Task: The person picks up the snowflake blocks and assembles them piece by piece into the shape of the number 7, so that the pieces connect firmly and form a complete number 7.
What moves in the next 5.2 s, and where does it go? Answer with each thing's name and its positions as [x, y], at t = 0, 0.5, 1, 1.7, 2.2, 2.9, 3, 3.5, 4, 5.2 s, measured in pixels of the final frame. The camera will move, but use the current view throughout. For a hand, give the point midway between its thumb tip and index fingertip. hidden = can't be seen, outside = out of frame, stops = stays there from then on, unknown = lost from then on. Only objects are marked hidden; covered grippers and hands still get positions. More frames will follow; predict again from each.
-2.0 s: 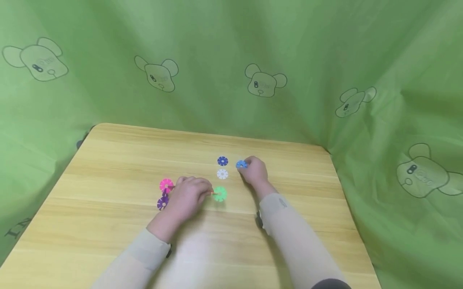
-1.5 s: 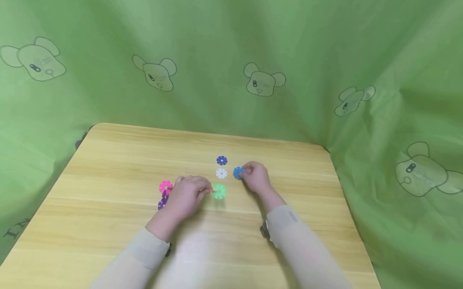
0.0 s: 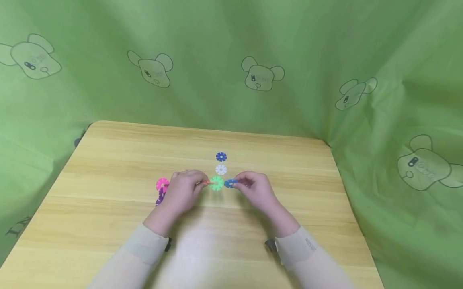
multicolored snowflake block assembly: [163, 185] [163, 184] [162, 182] [160, 181] [155, 182] [149, 187] [150, 187] [150, 188] [147, 187] [151, 184]
light blue snowflake block: [230, 184] [228, 183] [228, 183] [225, 184] [221, 184] [216, 184] stops
white snowflake block: [221, 169] [221, 169] [221, 169] [221, 169] [221, 169] [221, 169] [221, 169] [221, 169] [225, 172] [227, 181]
left hand: [221, 182] [222, 181] [223, 179] [224, 181] [219, 181] [213, 181] stops
right hand: [245, 182] [242, 183] [242, 183] [239, 185] [240, 180] [233, 168] [233, 168] [233, 168] [238, 169] [241, 179]

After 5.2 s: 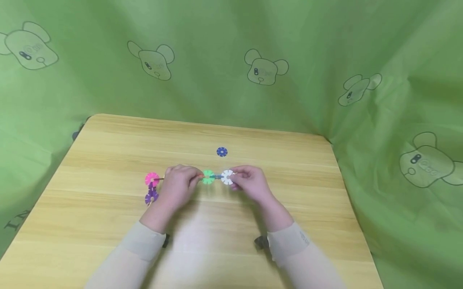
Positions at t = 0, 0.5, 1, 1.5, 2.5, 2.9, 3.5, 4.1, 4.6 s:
dark blue snowflake block: [222, 152] [222, 152] [222, 152] [222, 152] [222, 152] [222, 150] [225, 155] [235, 178] [237, 179]
left hand: [215, 175] [222, 178] [224, 179] [228, 178] [226, 180] stops
right hand: [242, 174] [241, 177] [241, 178] [241, 177] [238, 148] [234, 150] [237, 156] [246, 176] [250, 179]

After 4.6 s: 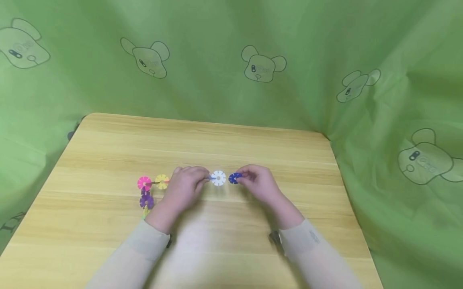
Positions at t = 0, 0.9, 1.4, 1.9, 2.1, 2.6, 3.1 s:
light blue snowflake block: [211, 178] [213, 179] [215, 178] [216, 182] [217, 183] [216, 195] hidden
white snowflake block: [218, 178] [220, 179] [222, 179] [224, 183] [224, 185] [223, 199] hidden
dark blue snowflake block: [235, 178] [232, 178] [234, 178] [235, 185] [236, 188] [235, 205] hidden
left hand: [221, 177] [224, 177] [226, 176] [228, 179] [229, 181] [228, 194] unknown
right hand: [248, 177] [246, 177] [248, 179] [248, 186] [248, 189] [240, 191] unknown

